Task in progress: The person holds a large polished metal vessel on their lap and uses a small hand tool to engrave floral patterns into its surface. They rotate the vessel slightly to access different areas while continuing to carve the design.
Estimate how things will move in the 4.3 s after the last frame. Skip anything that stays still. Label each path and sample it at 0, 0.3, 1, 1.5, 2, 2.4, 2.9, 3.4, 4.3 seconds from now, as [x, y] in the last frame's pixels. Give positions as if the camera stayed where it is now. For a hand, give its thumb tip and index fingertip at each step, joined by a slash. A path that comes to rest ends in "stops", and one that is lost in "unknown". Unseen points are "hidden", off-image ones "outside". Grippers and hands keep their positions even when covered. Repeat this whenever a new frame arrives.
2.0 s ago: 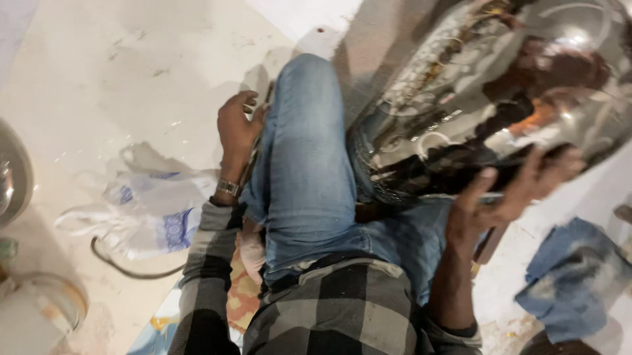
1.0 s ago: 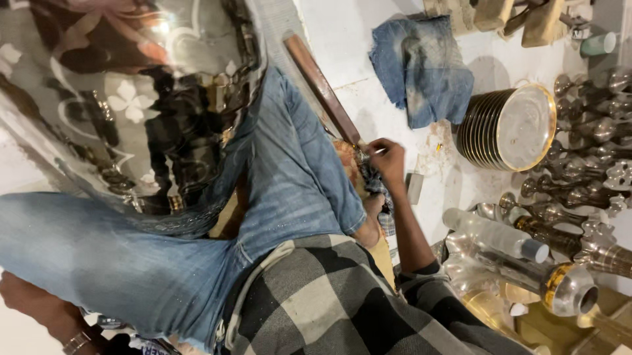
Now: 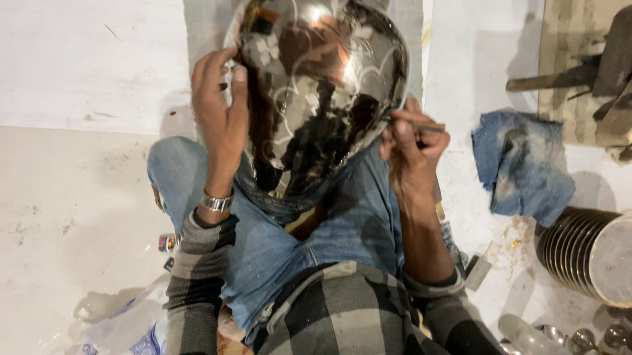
large polished metal vase with floral engraving: [318, 94] [311, 83] [294, 71] [277, 49] [268, 35] [270, 33] [271, 31] [268, 44] [271, 41]
small wooden-handled engraving tool: [419, 125] [408, 72] [381, 60] [374, 58] [357, 42] [358, 40] [364, 44] [364, 69] [368, 63]
left hand: [240, 72]/[233, 52] [247, 73]/[236, 38] [238, 72]/[226, 38] [269, 85]/[265, 39] [260, 77]/[229, 25] [262, 77]/[228, 24] [262, 76]/[225, 23] [256, 76]/[209, 24] [261, 75]/[207, 19]
right hand: [400, 125]/[396, 116] [376, 57]/[379, 47] [360, 55]/[366, 62] [347, 48]/[361, 60] [332, 41]/[357, 45] [334, 46]/[356, 46] [344, 55]/[358, 50] [340, 60]/[346, 69] [345, 67]/[358, 66]

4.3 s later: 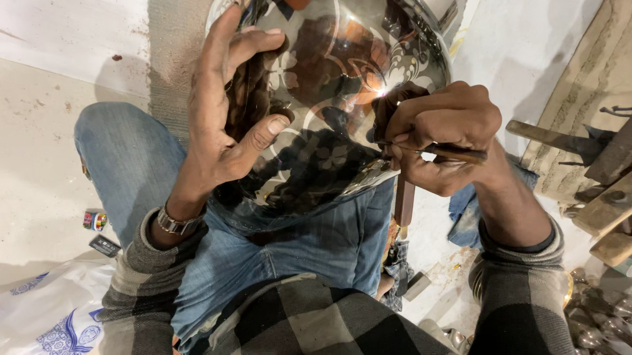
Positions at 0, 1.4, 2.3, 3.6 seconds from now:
large polished metal vase with floral engraving: [324, 94] [334, 96] [331, 102] [323, 109]
small wooden-handled engraving tool: [439, 151] [413, 193] [392, 204] [367, 217]
left hand: [289, 120]/[228, 22] [297, 125]/[285, 48] [294, 124]/[285, 47] [294, 126]/[282, 53]
right hand: [405, 139]/[423, 148] [397, 158]/[403, 176] [385, 169]/[384, 173] [365, 177]/[370, 194]

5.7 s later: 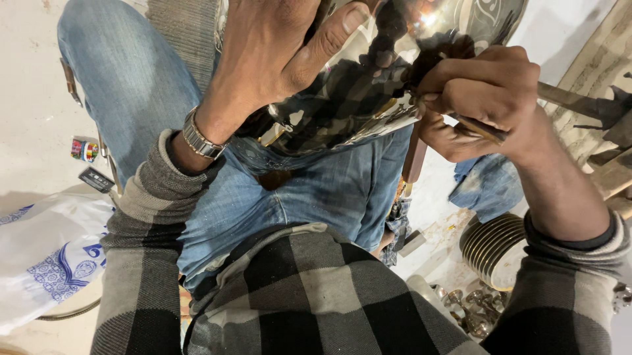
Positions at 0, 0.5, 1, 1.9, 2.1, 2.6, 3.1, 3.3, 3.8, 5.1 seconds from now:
large polished metal vase with floral engraving: [365, 44] [368, 43] [382, 39] [400, 50] [400, 49] [398, 52] [400, 51] [398, 48] [396, 47] [391, 50]
small wooden-handled engraving tool: [464, 120] [463, 129] [454, 139] [408, 154] [404, 156] [399, 158] [394, 161] [386, 161] [388, 160] [380, 167]
left hand: [341, 33]/outside [349, 27]/outside [358, 25]/outside [362, 18]/outside [360, 21]/outside [363, 21]/outside [363, 19]/outside [363, 19]/outside [356, 21]/outside [357, 24]/outside
right hand: [432, 97]/[457, 112] [435, 101]/[456, 119] [436, 110]/[449, 130] [411, 131]/[409, 131] [405, 126]/[397, 125] [406, 135]/[406, 139] [401, 135]/[400, 133] [396, 129]/[392, 128] [394, 130]/[391, 132] [384, 133]/[385, 145]

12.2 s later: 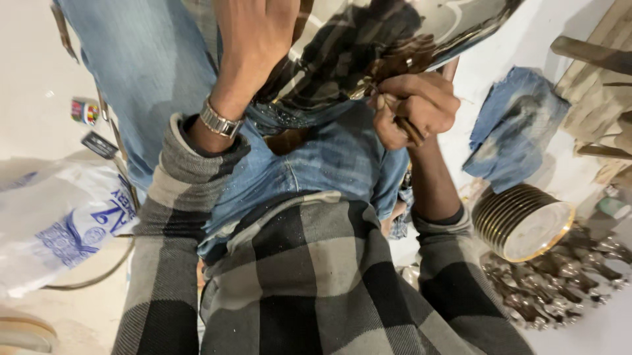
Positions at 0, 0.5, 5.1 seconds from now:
small wooden-handled engraving tool: [401, 120] [390, 121] [372, 127]
right hand: [385, 89]/[395, 108] [379, 92]/[387, 110] [373, 102]/[378, 112]

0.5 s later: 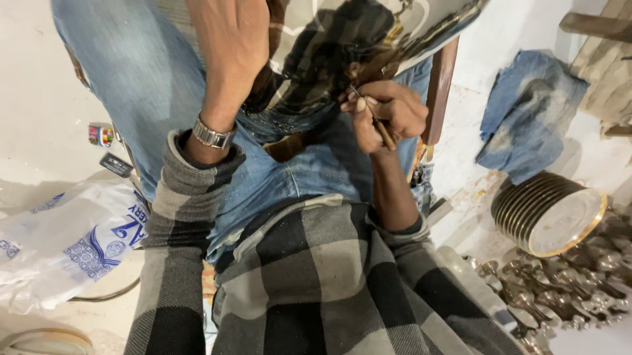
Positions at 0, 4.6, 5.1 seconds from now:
small wooden-handled engraving tool: [376, 120] [363, 127] [359, 130]
right hand: [361, 93]/[373, 109] [360, 102]/[368, 112] [353, 102]/[359, 119]

